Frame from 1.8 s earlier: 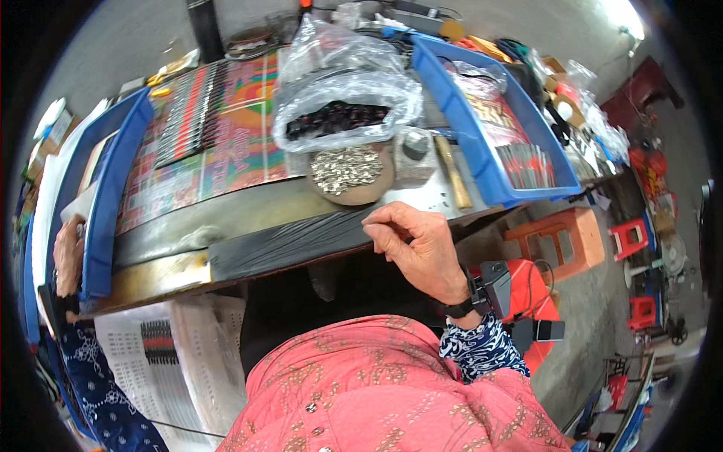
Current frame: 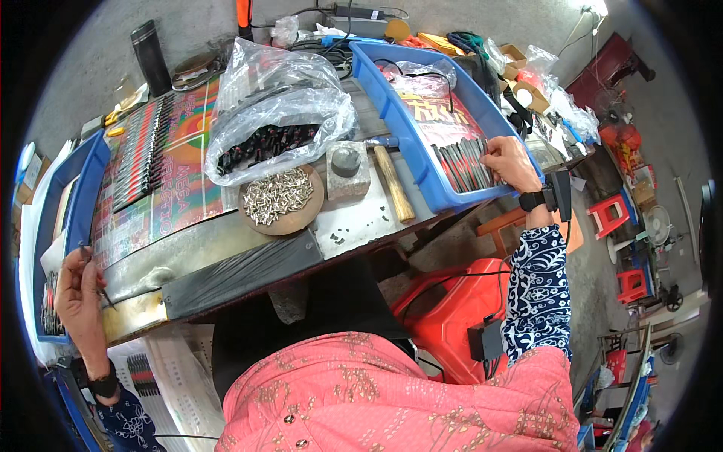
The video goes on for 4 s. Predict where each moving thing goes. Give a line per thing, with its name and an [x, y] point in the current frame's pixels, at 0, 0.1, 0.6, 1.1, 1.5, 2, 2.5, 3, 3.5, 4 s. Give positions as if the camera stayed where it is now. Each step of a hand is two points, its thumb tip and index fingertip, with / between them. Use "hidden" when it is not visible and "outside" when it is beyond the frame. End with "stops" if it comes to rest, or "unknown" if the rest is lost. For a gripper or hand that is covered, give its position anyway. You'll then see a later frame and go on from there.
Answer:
red and black metal blade: [103, 293] [113, 295] [197, 308] [245, 320] [251, 318] [254, 319] [255, 319] [239, 297] [200, 228] [200, 209]
red and black metal blade: [493, 163] [493, 162] [381, 223] [268, 306] [261, 313] [265, 314] [266, 314] [255, 292] [206, 225] [207, 206]
left hand: [89, 267]/[87, 249] [100, 269]/[98, 252] [193, 295]/[191, 288] [245, 313]/[247, 307] [245, 311]/[252, 304] [248, 312]/[255, 306] [250, 308]/[256, 306] [233, 276]/[240, 273] [189, 201]/[199, 196] [192, 182]/[202, 179]
right hand: [484, 161]/[489, 160] [484, 147]/[491, 149] [366, 221]/[372, 214] [261, 322]/[243, 283] [255, 327]/[238, 284] [258, 330]/[241, 284] [261, 328]/[242, 284] [242, 303]/[231, 259] [186, 234]/[189, 206] [187, 217]/[188, 188]

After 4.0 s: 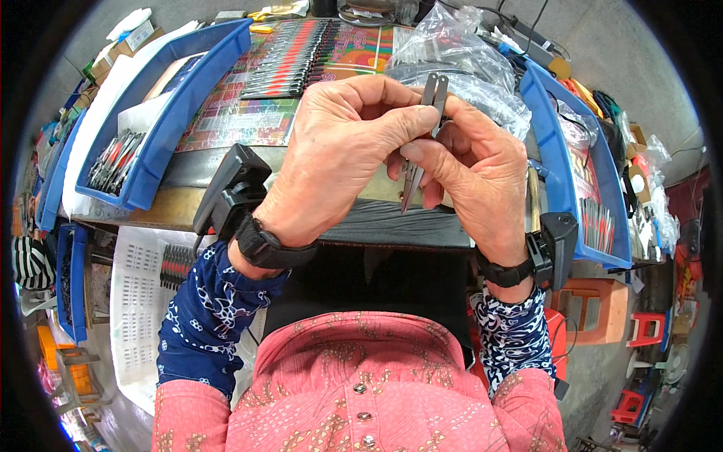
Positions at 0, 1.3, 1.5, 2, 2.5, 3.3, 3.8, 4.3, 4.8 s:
red and black metal blade: [418, 141] [402, 209] [393, 206] [362, 210] [351, 209] [349, 217] [357, 235] [372, 256] [376, 266]
red and black metal blade: [427, 144] [405, 214] [395, 210] [364, 214] [353, 214] [351, 221] [359, 240] [374, 261] [378, 270]
black plastic end piece with red ring: hidden hidden hidden hidden hidden [454, 111] [453, 199] [439, 239] [429, 253]
left hand: [431, 113]/[431, 115] [414, 223]/[413, 199] [408, 216]/[407, 197] [382, 216]/[380, 198] [368, 217]/[367, 198] [366, 225]/[364, 206] [376, 242]/[376, 221] [388, 266]/[389, 246] [392, 276]/[395, 256]
right hand: [404, 141]/[406, 114] [422, 204]/[423, 187] [417, 200]/[420, 181] [466, 131]/[465, 128] [447, 133]/[451, 124] [454, 117]/[460, 115] [461, 208]/[466, 190] [448, 245]/[452, 230] [441, 254]/[441, 241]

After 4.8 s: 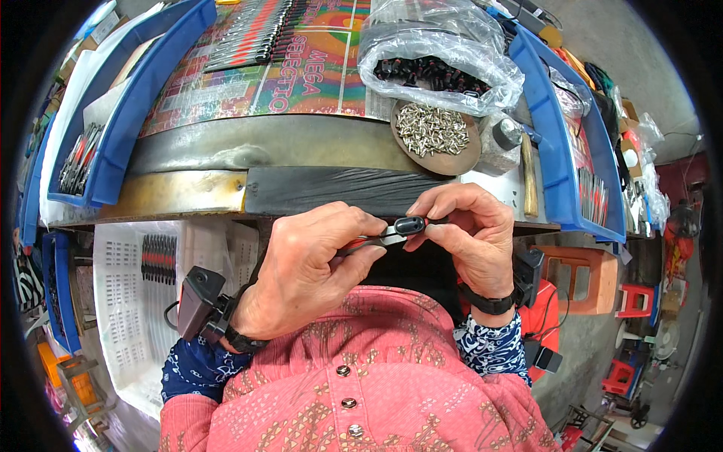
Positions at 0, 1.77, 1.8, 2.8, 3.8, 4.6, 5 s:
red and black metal blade: [357, 243] hidden hidden hidden [353, 245] [342, 229] [345, 239]
red and black metal blade: [359, 247] hidden hidden hidden [355, 248] [344, 233] [347, 244]
black plastic end piece with red ring: [416, 225] [383, 279] [383, 279] [383, 282] [392, 235] [380, 218] [386, 228]
left hand: [375, 253]/[377, 230] [362, 291]/[364, 273] [362, 292]/[364, 274] [363, 294]/[365, 276] [368, 250]/[372, 228] [359, 235]/[360, 211] [363, 247]/[362, 224]
right hand: [430, 226]/[430, 211] [383, 286]/[383, 266] [384, 286]/[383, 266] [384, 285]/[382, 272] [444, 208]/[452, 188] [452, 183]/[462, 160] [456, 179]/[458, 173]

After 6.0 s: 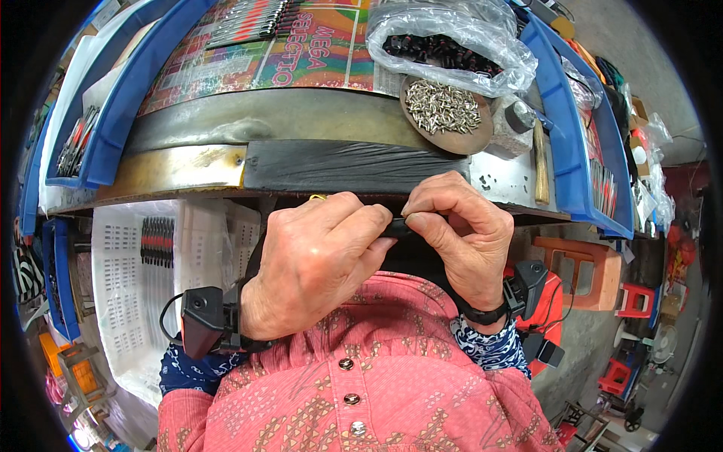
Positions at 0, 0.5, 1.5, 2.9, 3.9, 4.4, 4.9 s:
black plastic end piece with red ring: [399, 226] [394, 227] [405, 217] [393, 188] [385, 197] [392, 210] [391, 213]
small silver rivet: hidden hidden hidden hidden [433, 155] [402, 214] [398, 214]
left hand: [376, 240]/[382, 219] [370, 241]/[380, 218] [369, 230]/[379, 211] [366, 205]/[369, 182] [361, 217]/[356, 198] [369, 229]/[366, 210] [363, 228]/[370, 204]
right hand: [407, 218]/[414, 211] [407, 222]/[411, 212] [407, 220]/[394, 208] [444, 156]/[449, 130] [441, 161]/[445, 155] [399, 226]/[409, 209] [395, 225]/[407, 210]

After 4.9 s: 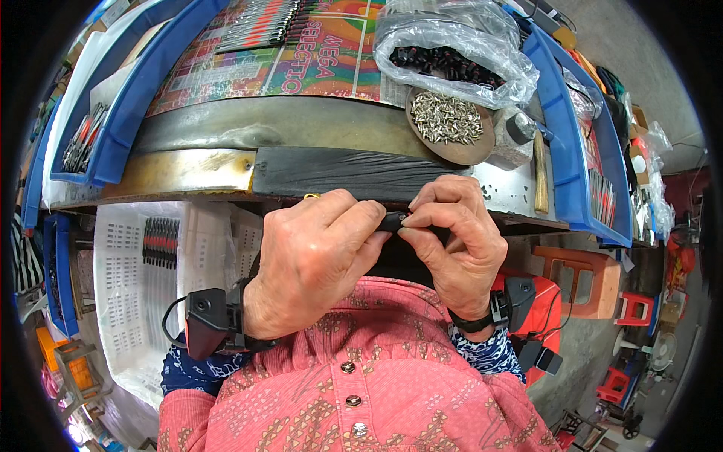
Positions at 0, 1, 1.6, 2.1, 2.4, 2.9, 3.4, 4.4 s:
black plastic end piece with red ring: [395, 220] [388, 222] [389, 215] [388, 218] [388, 212] [385, 217] [392, 211] [256, 50]
left hand: [368, 234]/[376, 211] [364, 232]/[376, 212] [371, 223]/[374, 211] [369, 229]/[372, 219] [367, 225]/[368, 212] [371, 224]/[370, 216] [370, 222]/[369, 210] [239, 64]/[240, 47]
right hand: [399, 232]/[411, 218] [397, 212]/[386, 210] [400, 205]/[391, 202] [395, 208]/[388, 210] [393, 200]/[388, 204] [391, 202]/[385, 209] [402, 194]/[389, 203] [433, 190]/[429, 182]

